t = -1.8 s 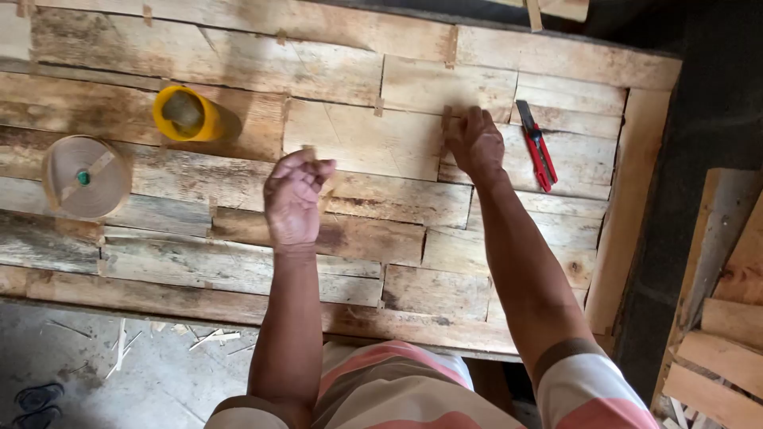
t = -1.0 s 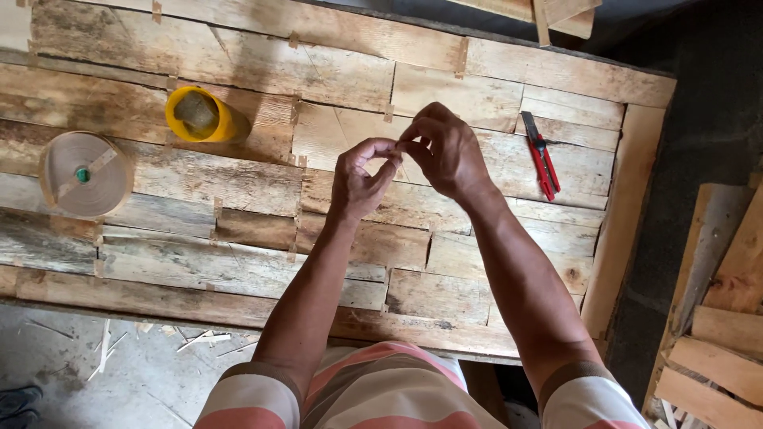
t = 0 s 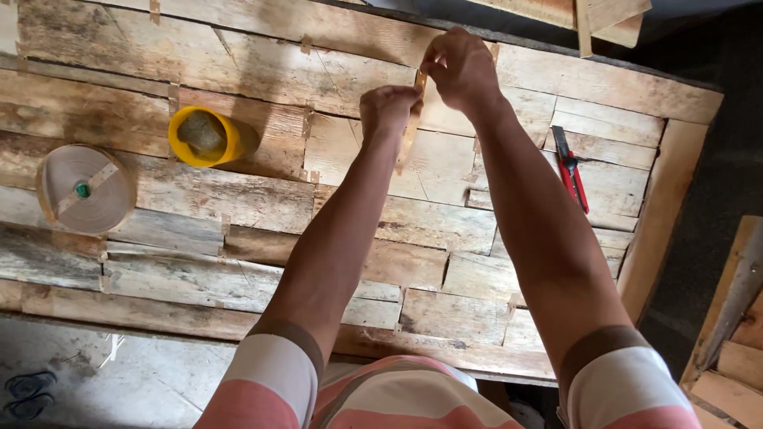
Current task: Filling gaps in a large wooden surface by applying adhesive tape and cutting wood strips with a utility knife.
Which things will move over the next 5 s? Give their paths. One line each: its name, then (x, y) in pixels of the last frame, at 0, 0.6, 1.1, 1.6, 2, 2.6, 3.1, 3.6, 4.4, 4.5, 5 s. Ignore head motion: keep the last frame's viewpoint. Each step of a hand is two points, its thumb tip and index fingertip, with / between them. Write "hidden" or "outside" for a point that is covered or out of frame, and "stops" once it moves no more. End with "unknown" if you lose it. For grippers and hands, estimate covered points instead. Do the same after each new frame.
red utility knife: (570, 169) (570, 169) (570, 169) (570, 169) (570, 169) (570, 169) (570, 169) (570, 169) (573, 166) (593, 174) (456, 79)
left hand: (421, 88)/(420, 97) (414, 79)/(412, 100) (417, 85)/(412, 102) (414, 83)/(409, 96) (415, 84)/(410, 101) (407, 82)/(409, 88) (402, 77)/(405, 89) (405, 84)/(404, 85) stops
right hand: (426, 66)/(430, 66) (418, 57)/(421, 59) (419, 64)/(443, 47) (413, 61)/(443, 51) (414, 53)/(442, 52) (412, 71)/(441, 43) (407, 72)/(435, 45) (528, 118)/(543, 109) (578, 179)/(585, 173) (592, 184)/(599, 179) (456, 84)/(457, 77)

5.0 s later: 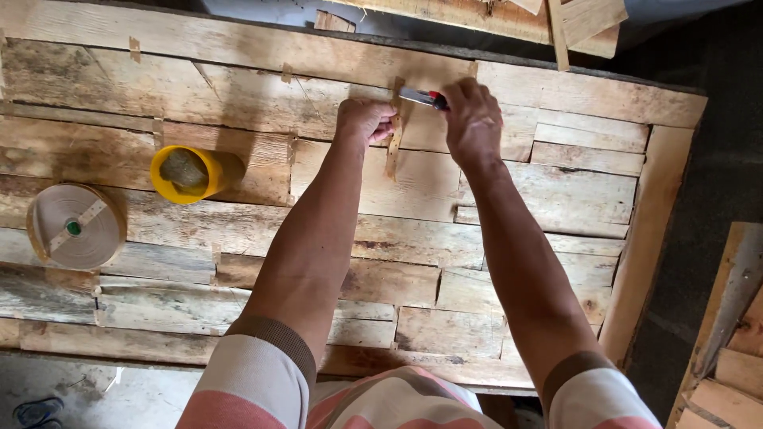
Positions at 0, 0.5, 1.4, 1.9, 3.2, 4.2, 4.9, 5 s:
red utility knife: (444, 102) (432, 99) (574, 195) (578, 217) (590, 230) stops
strip of brown tape: (396, 130) (395, 130) (381, 124) (354, 215) (468, 345) (456, 332) (469, 229) (469, 227)
left hand: (396, 108)/(393, 110) (395, 106)/(393, 106) (368, 85)/(366, 91) (346, 199)/(356, 201) (457, 333)/(457, 331) (463, 303)/(459, 302) (478, 232)/(475, 231) (478, 234)/(477, 232)
right hand: (444, 105)/(445, 99) (432, 101)/(432, 97) (568, 200)/(594, 190) (572, 226)/(607, 219) (492, 366)/(495, 365) (498, 239)/(491, 236) (478, 200)/(473, 197) (477, 185)/(475, 185)

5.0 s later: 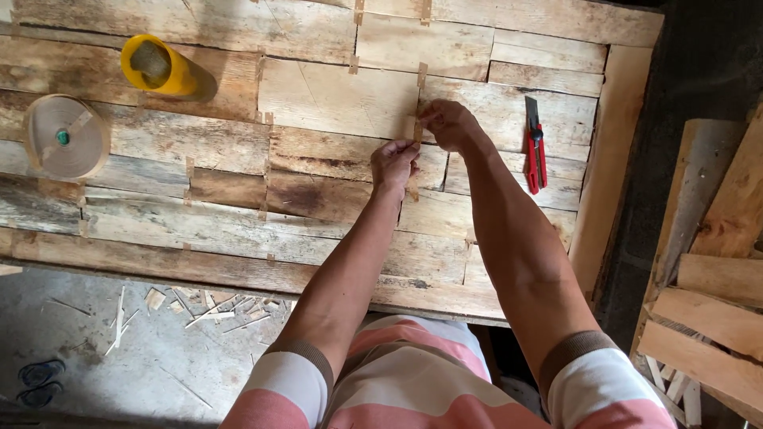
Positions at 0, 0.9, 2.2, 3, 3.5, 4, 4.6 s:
left hand: (418, 145)/(417, 144) (414, 142)/(415, 148) (406, 147)/(409, 161) (410, 141)/(408, 161) (407, 155)/(405, 168) (402, 141)/(402, 156) (403, 148)/(396, 155)
right hand: (427, 111)/(424, 111) (418, 120)/(424, 121) (417, 115)/(437, 118) (403, 131)/(437, 111) (408, 127)/(440, 107) (409, 144)/(435, 114) (417, 128)/(434, 124)

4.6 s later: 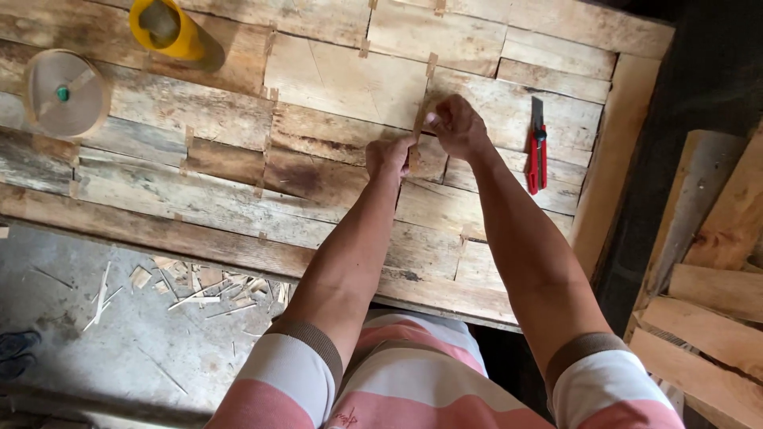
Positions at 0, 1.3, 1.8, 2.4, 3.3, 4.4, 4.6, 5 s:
red utility knife: (536, 145) (448, 142) (446, 141) (447, 147) (423, 123) (509, 123) (520, 106) (520, 106)
strip of brown tape: (415, 145) (412, 157) (412, 156) (409, 155) (328, 249) (284, 269) (274, 256) (235, 254)
left hand: (412, 139)/(404, 145) (410, 141)/(408, 143) (408, 143)/(407, 143) (407, 138)/(406, 139) (319, 239)/(324, 238) (274, 270)/(278, 268) (265, 262)/(268, 259) (228, 260)/(230, 253)
right hand: (427, 118)/(445, 116) (453, 147)/(447, 130) (449, 144)/(441, 132) (449, 156)/(448, 144) (414, 124)/(431, 120) (475, 109)/(509, 91) (380, 109)/(418, 69) (353, 85)/(386, 28)

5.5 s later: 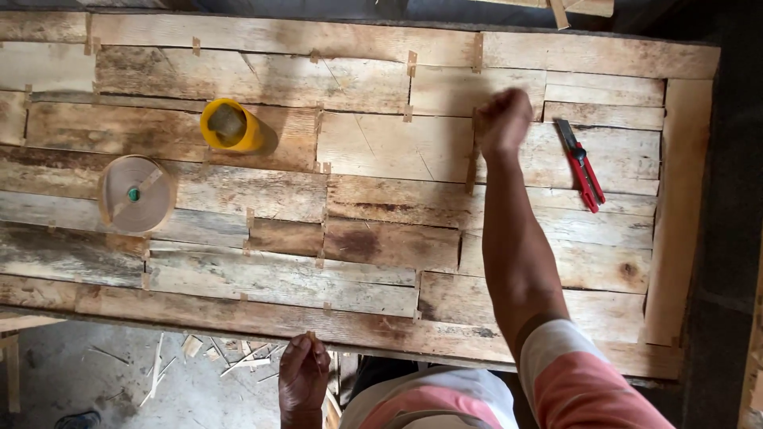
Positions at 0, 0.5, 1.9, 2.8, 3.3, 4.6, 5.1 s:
red utility knife: (579, 164) (579, 164) (560, 312) hidden hidden hidden hidden
strip of brown tape: (312, 340) (311, 341) (453, 283) (477, 273) (476, 257) (475, 250) (472, 248)
left hand: (305, 343)/(309, 336) (303, 345)/(307, 338) (452, 283)/(426, 235) (474, 269)/(465, 256) (472, 253)/(475, 254) (465, 246)/(463, 254) (468, 244)/(468, 257)
right hand: (531, 90)/(510, 102) (540, 71)/(516, 93) (554, 321)/(567, 310) (485, 266)/(486, 269) (476, 244)/(478, 246) (484, 225)/(496, 223) (467, 236)/(491, 219)

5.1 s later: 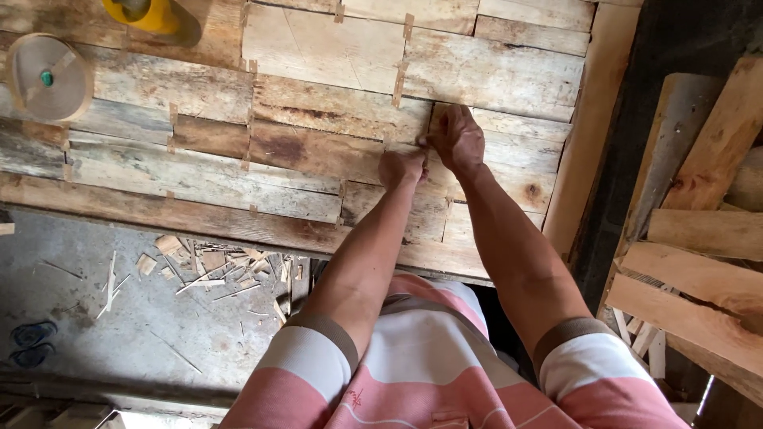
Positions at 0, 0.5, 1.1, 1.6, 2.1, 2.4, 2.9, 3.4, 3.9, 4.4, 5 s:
red utility knife: hidden hidden (481, 211) (484, 183) (461, 146) (457, 145) (464, 148) (476, 185) (469, 189) stops
strip of brown tape: (426, 151) (424, 150) (421, 147) (425, 152) (422, 151) (422, 151) (423, 150) (426, 144) (434, 146) (458, 123) (425, 91)
left hand: (422, 148)/(422, 161) (423, 154)/(421, 162) (425, 152)/(424, 157) (420, 152)/(423, 154) (420, 147)/(422, 149) (422, 148)/(423, 149) (422, 152)/(422, 150) (429, 153)/(422, 143) (433, 158)/(433, 145) (407, 133)/(408, 122) (402, 120)/(412, 95)
right hand: (421, 139)/(446, 120) (427, 148)/(440, 119) (477, 231)/(488, 210) (481, 189)/(491, 181) (463, 153)/(463, 145) (465, 150)/(463, 142) (482, 151)/(470, 145) (479, 194)/(490, 168) (440, 140)/(442, 137) (473, 113)/(470, 117) (431, 90)/(430, 89)

